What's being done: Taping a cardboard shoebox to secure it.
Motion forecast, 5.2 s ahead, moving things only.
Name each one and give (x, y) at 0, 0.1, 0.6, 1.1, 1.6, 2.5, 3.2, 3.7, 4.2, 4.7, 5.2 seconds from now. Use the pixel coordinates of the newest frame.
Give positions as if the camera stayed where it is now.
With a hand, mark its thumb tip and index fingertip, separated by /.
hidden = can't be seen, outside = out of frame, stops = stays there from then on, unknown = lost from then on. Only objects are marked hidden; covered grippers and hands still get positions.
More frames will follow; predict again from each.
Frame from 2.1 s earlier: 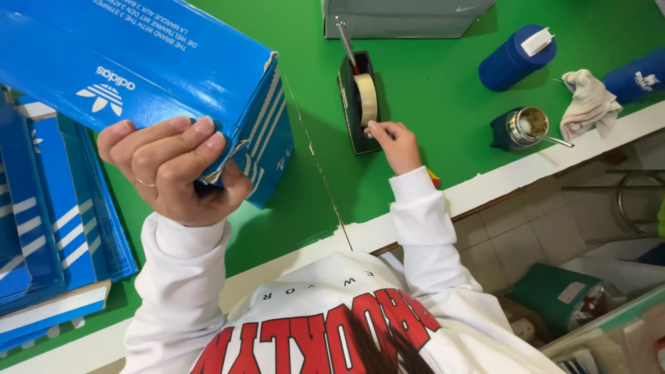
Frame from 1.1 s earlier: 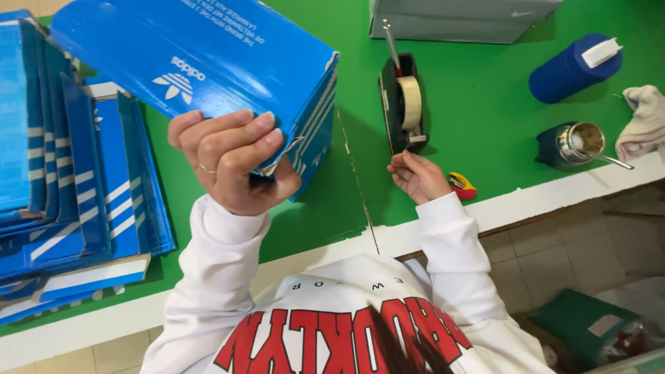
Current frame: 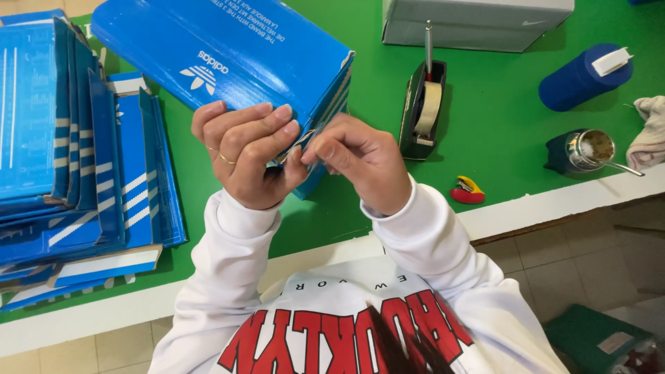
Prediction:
blue Adidas shoebox: (244, 73) (244, 74) (247, 74) (247, 74) (243, 77) (240, 78) (234, 66) (242, 73) (243, 91) (263, 78) (254, 87)
left hand: (300, 138)/(294, 134) (300, 139)/(294, 133) (305, 139)/(298, 140) (306, 154)/(287, 144) (308, 167)/(262, 158) (304, 136)/(297, 124) (290, 119)/(289, 117) (313, 150)/(302, 120) (331, 194)/(349, 34) (326, 181)/(356, 23) (333, 176)/(357, 22)
right hand: (326, 146)/(314, 158) (325, 144)/(316, 156) (318, 140)/(312, 147) (310, 136)/(321, 153) (301, 151)/(307, 143) (349, 117)/(357, 76) (292, 199)/(326, 109) (304, 176)/(351, 116) (317, 190)/(351, 108) (435, 138)/(439, 132) (424, 141)/(427, 140)

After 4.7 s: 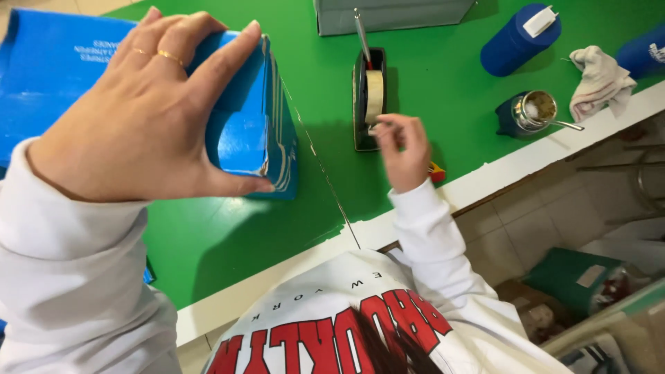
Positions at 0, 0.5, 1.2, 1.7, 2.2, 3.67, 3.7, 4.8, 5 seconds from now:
blue Adidas shoebox: (166, 104) (161, 114) (160, 115) (152, 130) (144, 136) (143, 141) (143, 139) (147, 128) (146, 129)
black tape dispenser: (370, 98) (370, 98) (370, 104) (361, 127) stops
left hand: (265, 194)/(251, 32) (272, 187)/(253, 30) (272, 186)/(249, 29) (274, 198)/(254, 41) (274, 204)/(254, 40) (272, 204)/(246, 36) (272, 204)/(247, 36) (273, 198)/(247, 35) (274, 197)/(249, 34)
right hand: (380, 126)/(384, 119) (376, 130)/(379, 128) (380, 151)/(372, 152) (347, 183)/(339, 202) (290, 154)/(290, 169) (287, 158)/(305, 173) (291, 157)/(306, 169) (382, 134)/(384, 136) (375, 134)/(375, 139)

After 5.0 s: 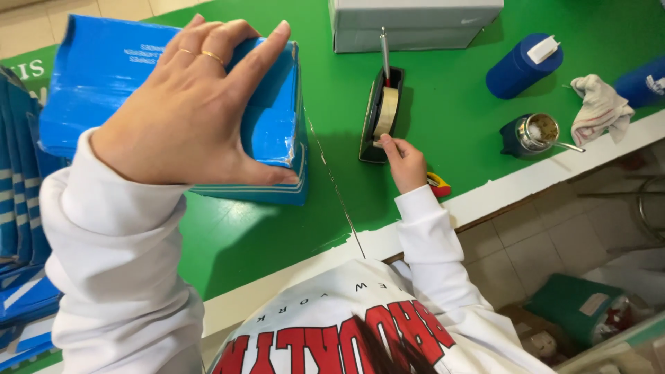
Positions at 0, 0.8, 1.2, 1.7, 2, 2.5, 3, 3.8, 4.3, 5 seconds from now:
blue Adidas shoebox: (182, 109) (183, 120) (182, 124) (181, 127) (182, 124) (180, 123) (177, 125) (176, 126) (182, 112) (192, 114)
right hand: (384, 138)/(384, 143) (403, 152)/(394, 150) (398, 167)/(386, 167) (344, 190)/(338, 199) (309, 138)/(311, 156) (282, 143)/(318, 161) (292, 158)/(309, 171) (307, 206)/(285, 150) (396, 164)/(390, 163) (403, 142)/(394, 147)

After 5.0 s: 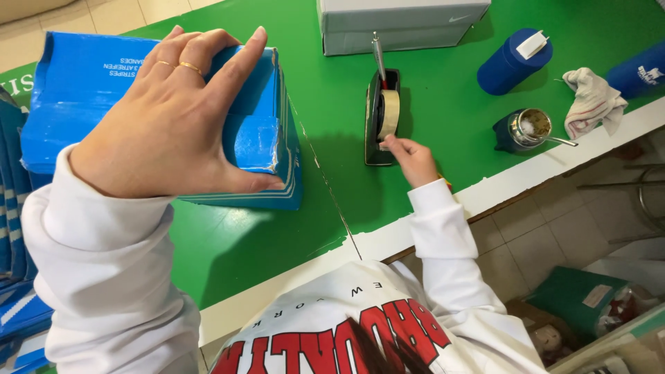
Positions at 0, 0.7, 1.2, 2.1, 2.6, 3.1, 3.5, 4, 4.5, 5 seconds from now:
blue Adidas shoebox: (169, 119) (166, 122) (164, 120) (158, 133) (152, 137) (153, 140) (153, 138) (151, 128) (140, 138) (126, 149)
black tape dispenser: (383, 116) (380, 118) (381, 119) (371, 135) stops
left hand: (273, 190)/(255, 35) (277, 194)/(253, 38) (274, 193)/(249, 35) (274, 194)/(249, 43) (273, 195)/(247, 42) (274, 194)/(249, 42) (276, 199)/(249, 43) (282, 180)/(243, 109) (261, 188)/(226, 125) (191, 266)/(185, 167)
right hand: (391, 141)/(383, 146) (392, 156)/(383, 155) (383, 163)/(373, 166) (278, 119)/(288, 145) (253, 139)/(295, 152) (273, 138)/(312, 168) (273, 159)/(302, 173) (320, 183)/(327, 202) (359, 188)/(361, 203) (377, 172)/(391, 159)

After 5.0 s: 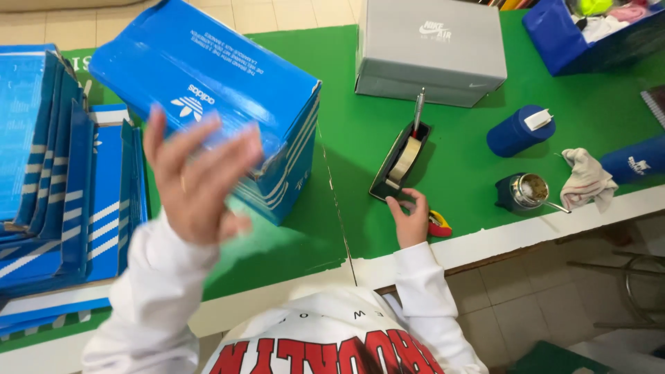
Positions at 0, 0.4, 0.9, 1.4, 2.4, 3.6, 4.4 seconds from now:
blue Adidas shoebox: (223, 104) (223, 104) (223, 104) (223, 104) (223, 104) (223, 104) (226, 127)
black tape dispenser: (401, 161) (397, 162) (380, 162) (372, 158) (371, 160) (357, 163) (357, 163)
strip of clear tape: hidden hidden hidden hidden (393, 208) (286, 167) (267, 158)
left hand: (249, 226)/(255, 146) (367, 244)/(371, 223) (359, 216)/(358, 190) (371, 201)/(369, 192) (372, 201)/(369, 191) (259, 144)/(233, 128) (240, 144)/(203, 127)
right hand: (390, 200)/(404, 190) (383, 197)/(399, 188) (379, 203)/(384, 189) (382, 180)/(378, 182) (401, 220)/(404, 229) (311, 188)/(309, 201) (286, 175)/(286, 190)

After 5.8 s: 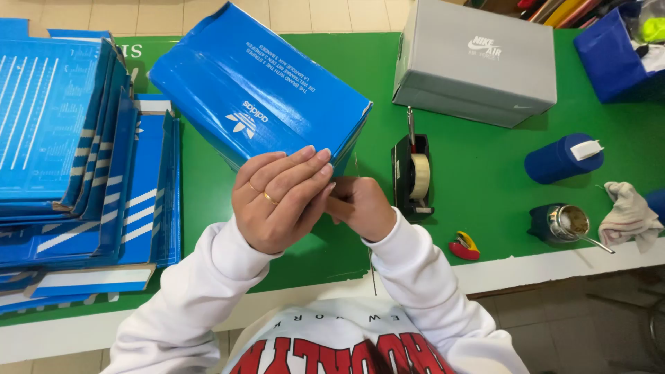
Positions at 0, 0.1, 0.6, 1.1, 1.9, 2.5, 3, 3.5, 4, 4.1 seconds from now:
black tape dispenser: (415, 177) (415, 177) (415, 177) (415, 177) (415, 177) (415, 177) (412, 164) (407, 166) stops
strip of clear tape: hidden hidden hidden hidden hidden hidden hidden (416, 222) (416, 229) (412, 235)
left hand: (326, 174)/(328, 166) (327, 170)/(329, 164) (330, 170)/(325, 167) (327, 191)/(304, 167) (310, 161)/(307, 155) (399, 225)/(401, 201) (402, 208)/(402, 196) (401, 210)/(400, 199) (401, 217)/(394, 201) (401, 230)/(390, 214)
right hand: (320, 194)/(323, 204) (327, 195)/(335, 195) (325, 193)/(325, 175) (324, 191)/(328, 180) (332, 203)/(336, 199) (442, 206)/(445, 200) (416, 191)/(414, 190) (418, 233)/(412, 235) (425, 235)/(426, 241) (418, 243)/(419, 248)

